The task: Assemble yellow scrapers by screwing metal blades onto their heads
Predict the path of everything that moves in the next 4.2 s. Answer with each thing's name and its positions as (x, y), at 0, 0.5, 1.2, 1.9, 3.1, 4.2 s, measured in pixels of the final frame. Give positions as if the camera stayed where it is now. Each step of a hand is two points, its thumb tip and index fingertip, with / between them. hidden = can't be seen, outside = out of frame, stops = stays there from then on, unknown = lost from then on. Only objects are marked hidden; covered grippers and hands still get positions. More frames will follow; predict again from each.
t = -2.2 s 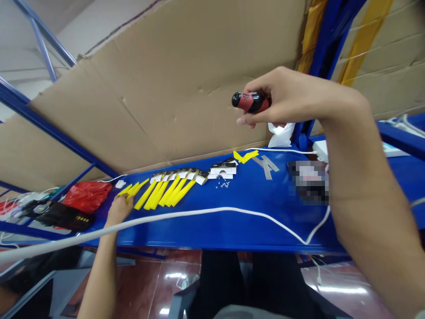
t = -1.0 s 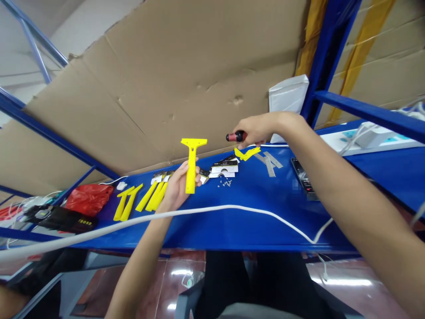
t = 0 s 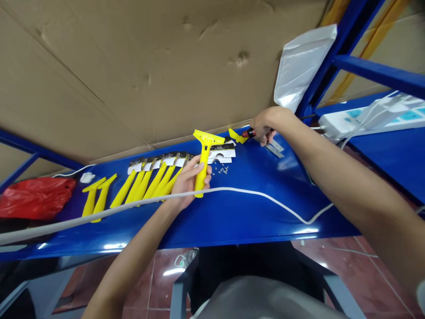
red and black screwdriver: (250, 133) (247, 131) (242, 129) (243, 123) (220, 119) (207, 146)
yellow scraper handle: (203, 161) (205, 162) (203, 164) (204, 165) (206, 175) (205, 197)
metal blade: (274, 150) (274, 150) (274, 150) (265, 143) (236, 149) (221, 176)
left hand: (206, 164)/(209, 156) (207, 164)/(210, 153) (207, 161)/(210, 152) (209, 163)/(212, 154) (218, 173)/(214, 164) (223, 171)/(220, 181)

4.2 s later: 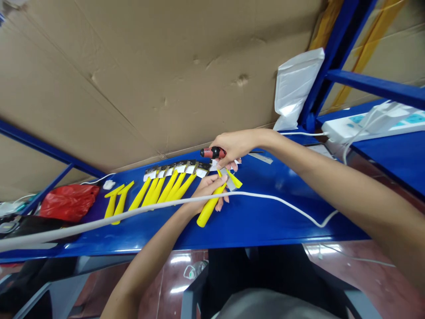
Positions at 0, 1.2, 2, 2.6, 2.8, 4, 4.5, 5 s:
red and black screwdriver: (214, 153) (236, 197) (241, 195) stops
yellow scraper handle: (214, 199) (202, 200) (204, 202) stops
metal blade: (228, 180) (209, 168) (210, 172) (203, 170) (199, 170) (203, 170) (202, 171) (208, 169)
small yellow clamp plate: hidden hidden hidden hidden (243, 147) (247, 148) (255, 126) (265, 116)
left hand: (229, 175)/(228, 186) (216, 171)/(212, 186) (222, 175)/(219, 185) (218, 173)/(213, 183) (215, 171)/(211, 180) (216, 172)/(212, 184) stops
right hand: (218, 170)/(220, 164) (227, 210)/(237, 199) (224, 188)/(215, 174) (226, 175)/(218, 165) (249, 148)/(240, 142) (250, 154)/(246, 155) (257, 127)/(254, 124) (263, 115)/(269, 110)

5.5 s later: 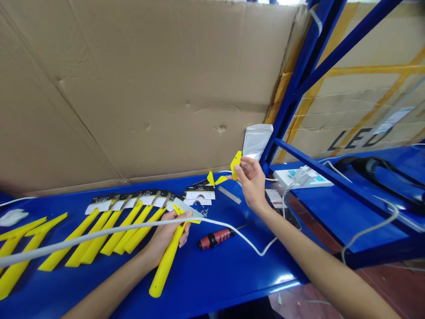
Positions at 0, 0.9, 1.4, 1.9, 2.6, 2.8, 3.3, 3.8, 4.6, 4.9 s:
yellow scraper handle: (171, 251) (176, 257) (175, 256) (178, 253) (179, 251) (179, 251) (177, 255) (177, 255) (176, 246) (174, 231)
metal blade: (188, 209) (195, 210) (194, 211) (198, 211) (199, 211) (199, 212) (201, 215) (201, 215) (190, 205) (174, 195)
small yellow clamp plate: (236, 165) (191, 214) (191, 216) (194, 215) (195, 215) (195, 216) (197, 220) (196, 220) (187, 211) (174, 202)
left hand: (194, 213)/(186, 225) (202, 223)/(195, 231) (203, 227)/(196, 231) (203, 220)/(198, 228) (202, 216)/(197, 226) (201, 217)/(198, 228) (204, 222)/(198, 231) (204, 223)/(199, 230) (194, 215)/(193, 221) (181, 204)/(182, 211)
right hand: (235, 165)/(239, 160) (192, 218)/(196, 217) (194, 216)/(194, 216) (194, 215)/(195, 209) (195, 215)/(196, 209) (195, 215)/(197, 210) (195, 213)/(198, 209) (195, 212)/(196, 212) (198, 216)/(190, 204) (198, 218)/(193, 192)

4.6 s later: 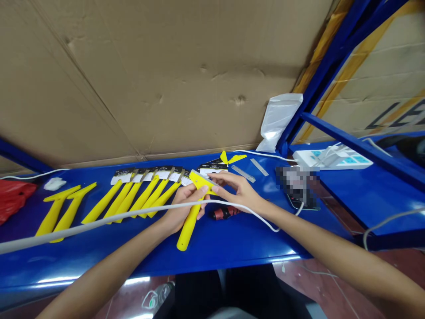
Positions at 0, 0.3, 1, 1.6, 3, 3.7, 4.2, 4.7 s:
yellow scraper handle: (193, 214) (191, 200) (198, 209) (200, 207) (191, 208) (191, 213) stops
metal blade: (205, 178) (190, 167) (201, 173) (203, 173) (204, 175) stops
small yellow clamp plate: (203, 183) (190, 174) (200, 179) (201, 177) (201, 180) stops
left hand: (210, 187)/(208, 194) (197, 176)/(198, 184) (206, 184)/(206, 191) (207, 185)/(207, 192) (207, 180)/(203, 190) (207, 184)/(209, 200) (207, 183)/(208, 198) (207, 183)/(206, 197)
right hand: (213, 189)/(205, 177) (213, 191)/(209, 165) (215, 188)/(210, 174) (217, 185)/(212, 176) (214, 182)/(217, 184) (212, 187)/(215, 188) (213, 186)/(213, 187) (214, 185)/(210, 187)

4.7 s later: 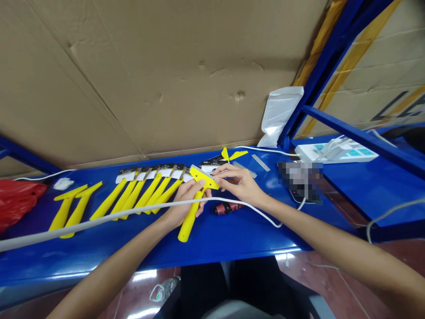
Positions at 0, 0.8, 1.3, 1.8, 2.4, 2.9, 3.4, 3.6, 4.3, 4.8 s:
yellow scraper handle: (193, 208) (187, 187) (200, 172) (194, 177) (198, 188) stops
metal blade: (206, 174) (181, 151) (192, 131) (189, 142) (196, 156) stops
small yellow clamp plate: (204, 178) (181, 159) (193, 141) (190, 148) (196, 161) stops
left hand: (208, 179)/(207, 193) (189, 162)/(190, 169) (200, 142)/(203, 151) (193, 147)/(196, 156) (201, 159)/(202, 167) stops

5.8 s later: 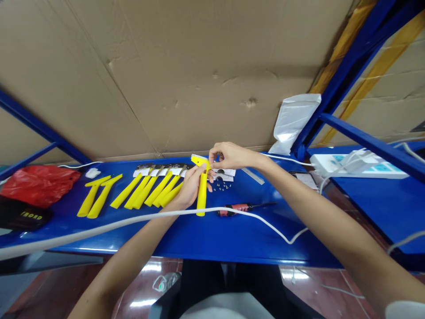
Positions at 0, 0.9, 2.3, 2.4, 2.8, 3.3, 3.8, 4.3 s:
yellow scraper handle: (202, 187) (202, 187) (233, 178) (234, 177) (233, 177) (214, 188) (213, 196) (214, 197)
metal blade: (201, 158) (202, 158) (229, 151) (230, 151) (230, 149) (212, 159) (212, 166) (215, 167)
small yellow clamp plate: (202, 162) (203, 163) (232, 157) (233, 158) (232, 155) (214, 164) (214, 171) (215, 172)
left hand: (208, 163)/(210, 169) (208, 162)/(211, 168) (216, 187)/(216, 189) (217, 187)/(215, 189) (216, 174)/(214, 176) (204, 159)/(201, 160) (211, 165)/(206, 166) (210, 168)/(206, 163)
right hand: (212, 165)/(213, 166) (208, 163)/(210, 165) (232, 157)/(234, 157) (234, 159)/(236, 157) (234, 156)/(235, 155) (218, 162)/(217, 164) (219, 167)/(217, 170) (218, 169)/(218, 171)

